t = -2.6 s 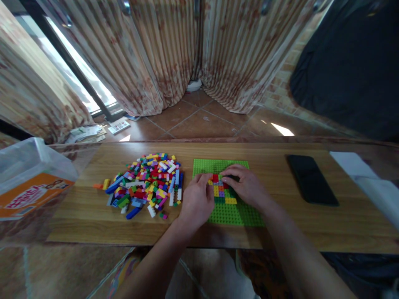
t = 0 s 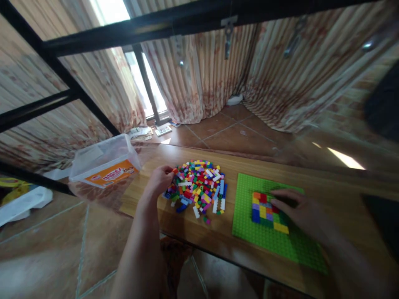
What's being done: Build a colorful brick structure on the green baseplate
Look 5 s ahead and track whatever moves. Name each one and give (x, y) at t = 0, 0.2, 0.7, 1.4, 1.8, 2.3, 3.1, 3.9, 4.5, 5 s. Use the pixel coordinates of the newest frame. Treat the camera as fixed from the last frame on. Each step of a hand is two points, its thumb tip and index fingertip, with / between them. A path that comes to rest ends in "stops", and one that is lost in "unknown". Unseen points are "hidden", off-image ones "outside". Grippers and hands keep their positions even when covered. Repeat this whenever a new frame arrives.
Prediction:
orange brick: (175, 170) (180, 170) (192, 163) (234, 189) hidden hidden hidden hidden (213, 190) (213, 190)
small purple brick: hidden hidden hidden hidden hidden hidden (248, 194) (229, 187) (299, 191) (282, 199)
left hand: (175, 173)/(176, 175) (182, 172)/(182, 174) (197, 167)/(192, 166) (233, 190)/(238, 190) (196, 170)/(201, 166) (197, 170)/(200, 169) (251, 194)/(253, 196) (230, 186)/(235, 183) (252, 199)/(252, 189) (258, 202)/(257, 189)
right hand: (270, 200)/(269, 196) (271, 198)/(268, 195) (280, 191)/(269, 191) (272, 190)/(263, 189) (270, 191)/(262, 188) (273, 190)/(265, 188) (251, 193)/(246, 193) (233, 192)/(227, 183) (298, 194)/(293, 191) (283, 201)/(278, 200)

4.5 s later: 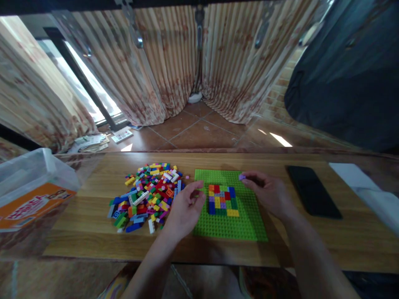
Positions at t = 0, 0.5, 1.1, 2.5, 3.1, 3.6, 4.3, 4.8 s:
small purple brick: (242, 177) (231, 187) stops
left hand: (205, 195)/(206, 185) (213, 196)/(211, 183) (213, 196)/(212, 184) (216, 205)/(215, 188) (210, 200)/(209, 184) (181, 190)/(181, 184) (176, 185)/(179, 182) (166, 185)/(169, 181)
right hand: (241, 180)/(239, 178) (232, 189)/(229, 189) (230, 190)/(227, 189) (235, 190)/(233, 187) (231, 192)/(231, 189) (233, 188)/(233, 185) (251, 177)/(247, 177) (185, 217)/(180, 214)

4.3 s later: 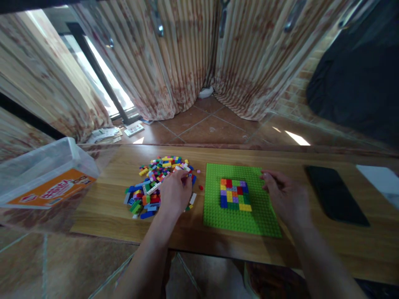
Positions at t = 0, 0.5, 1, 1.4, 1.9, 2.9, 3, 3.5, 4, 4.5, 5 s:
long white brick: (184, 203) (184, 203) (184, 203) (188, 194) (188, 195) (210, 177) (226, 172) (250, 185) (248, 189) stops
small white brick: hidden hidden hidden hidden hidden hidden hidden (154, 168) (198, 177) (202, 180) (208, 182)
left hand: (188, 178)/(190, 175) (178, 177)/(180, 173) (177, 181)/(182, 177) (177, 183)/(180, 177) (176, 180)/(180, 176) (156, 189)/(156, 189) (157, 189)/(157, 189) (162, 171)/(160, 168) (199, 182)/(202, 174) (202, 184)/(208, 177) (208, 187)/(213, 181)
right hand: (266, 174)/(261, 174) (196, 208)/(191, 205) (184, 211)/(186, 196) (191, 202)/(187, 195) (194, 197)/(190, 192) (217, 182)/(214, 177) (231, 178)/(229, 173) (252, 189)/(250, 183) (243, 195)/(245, 183) (246, 192)/(245, 183) (245, 193)/(245, 185)

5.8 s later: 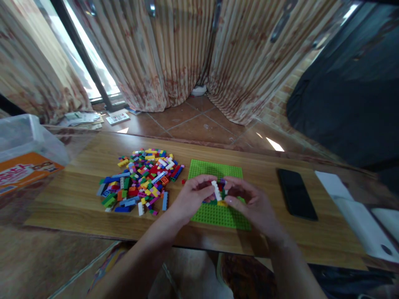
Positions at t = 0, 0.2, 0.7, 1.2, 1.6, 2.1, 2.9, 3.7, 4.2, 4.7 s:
long white brick: (217, 192) (219, 193) (223, 192) stops
medium white brick: (183, 195) (183, 195) (183, 195) (183, 195) (183, 195) (183, 195) (183, 195) (183, 195) (180, 197) (171, 196)
left hand: (219, 188)/(219, 182) (222, 191)/(221, 181) (214, 193)/(219, 192) (227, 205)/(233, 194) (225, 207)/(231, 193) (224, 208)/(229, 192) (222, 207)/(228, 196) (175, 163)/(178, 159) (174, 164)/(176, 160) (158, 159)/(160, 155)
right hand: (225, 197)/(223, 180) (217, 207)/(216, 186) (223, 200)/(221, 183) (224, 201)/(224, 182) (226, 189)/(228, 183) (224, 187)/(227, 187) (223, 194)/(226, 186) (189, 201)/(184, 194) (182, 201)/(176, 195) (172, 199)/(168, 196)

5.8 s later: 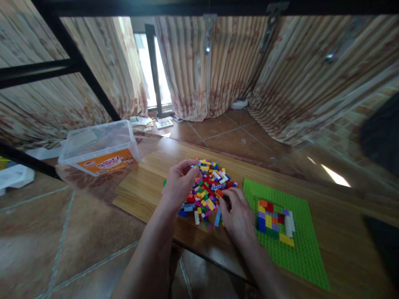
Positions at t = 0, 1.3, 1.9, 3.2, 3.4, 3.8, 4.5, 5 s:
orange brick: (219, 193) (297, 205) (280, 212) (275, 213) stops
left hand: (202, 168)/(203, 164) (265, 209)/(263, 204) (273, 220)/(277, 224) (280, 227)/(280, 223) (279, 225)/(279, 222) (244, 184)/(243, 181) (228, 180)/(230, 178) (219, 191)/(222, 190)
right hand: (222, 198)/(220, 193) (299, 211)/(295, 206) (286, 216)/(282, 212) (284, 208)/(285, 208) (283, 208)/(283, 209) (284, 208)/(282, 208) (280, 209)/(279, 208) (285, 210)/(282, 208)

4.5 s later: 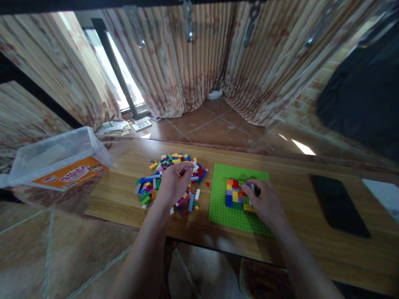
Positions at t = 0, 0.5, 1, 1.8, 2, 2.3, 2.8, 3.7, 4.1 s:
long light blue brick: hidden hidden (230, 186) (242, 189) (240, 192) stops
left hand: (193, 169)/(197, 167) (190, 181)/(193, 179) (231, 186)/(230, 184) (235, 190)/(236, 186) (230, 188)/(233, 185) (235, 191)/(236, 188) (235, 192)/(237, 188) (236, 194)/(239, 190) (225, 181)/(226, 177)
right hand: (243, 185)/(245, 185) (246, 185)/(246, 184) (264, 179)/(258, 177) (238, 198)/(237, 182) (239, 200)/(237, 184) (240, 200)/(237, 185) (241, 196)/(240, 182) (238, 199)/(236, 187) (246, 192)/(246, 184)

